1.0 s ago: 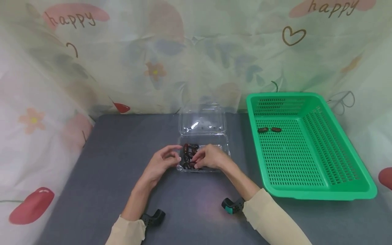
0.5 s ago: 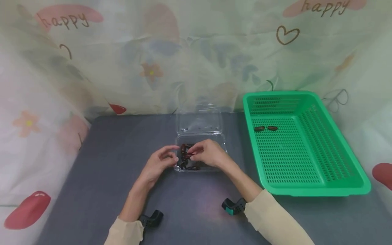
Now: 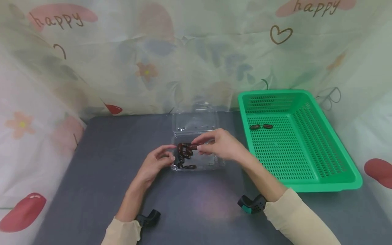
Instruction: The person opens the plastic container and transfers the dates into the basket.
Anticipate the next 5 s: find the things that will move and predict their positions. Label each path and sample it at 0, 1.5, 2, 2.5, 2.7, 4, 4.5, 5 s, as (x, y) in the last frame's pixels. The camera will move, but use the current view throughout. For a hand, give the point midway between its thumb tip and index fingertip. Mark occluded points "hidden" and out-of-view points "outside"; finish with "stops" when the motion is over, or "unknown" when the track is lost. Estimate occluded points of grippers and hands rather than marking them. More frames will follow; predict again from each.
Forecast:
dark brown date: (194, 145) (259, 121) (262, 120) (270, 120) (271, 123) (260, 131) stops
right hand: (196, 146) (259, 120) (262, 118) (271, 119) (272, 122) (262, 129) (260, 116) (241, 114)

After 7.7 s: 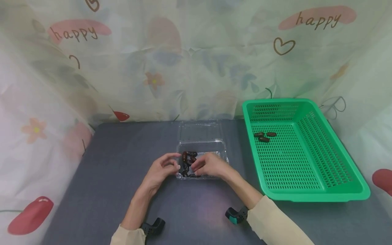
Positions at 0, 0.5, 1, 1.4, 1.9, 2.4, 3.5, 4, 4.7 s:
dark brown date: (195, 176) (194, 175) (192, 165) (195, 154) (213, 142) (240, 122) (276, 122) (277, 128) (279, 128)
right hand: (194, 170) (191, 173) (193, 163) (197, 153) (215, 141) (241, 122) (275, 120) (278, 126) (278, 120)

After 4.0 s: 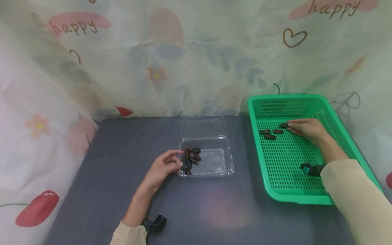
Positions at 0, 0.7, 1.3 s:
right hand: (285, 123) (285, 117) (272, 106)

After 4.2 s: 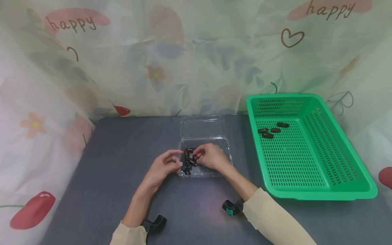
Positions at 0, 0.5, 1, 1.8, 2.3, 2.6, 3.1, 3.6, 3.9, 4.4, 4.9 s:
dark brown date: (195, 157) (192, 153) (193, 143) (241, 119) (268, 116) (278, 120) (282, 126) (283, 133) stops
right hand: (196, 156) (193, 152) (195, 142) (240, 118) (266, 116) (276, 118) (281, 125) (281, 131) (280, 133) (281, 123) (271, 112)

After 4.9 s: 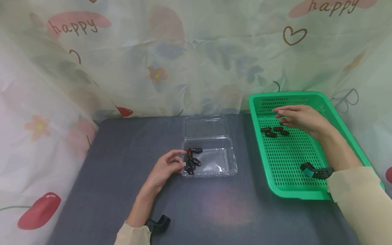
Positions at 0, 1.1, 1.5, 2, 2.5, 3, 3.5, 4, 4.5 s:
dark brown date: (197, 162) (197, 162) (197, 162) (197, 162) (197, 162) (197, 162) (195, 161) (193, 158) (190, 152)
right hand: (274, 111) (232, 129) (214, 140) (201, 151) (199, 158) (197, 163) (195, 161) (193, 158) (192, 152)

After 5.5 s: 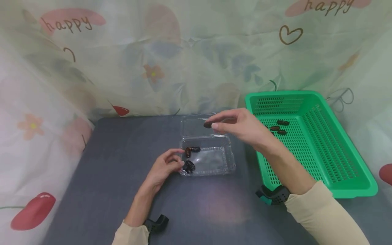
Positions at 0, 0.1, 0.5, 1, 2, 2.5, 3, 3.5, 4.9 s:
dark brown date: (208, 125) (214, 120) (237, 110) (259, 110) (271, 119) (267, 122) stops
right hand: (209, 124) (215, 120) (237, 110) (259, 107) (271, 118) (266, 121) (266, 120) (267, 109) (219, 133)

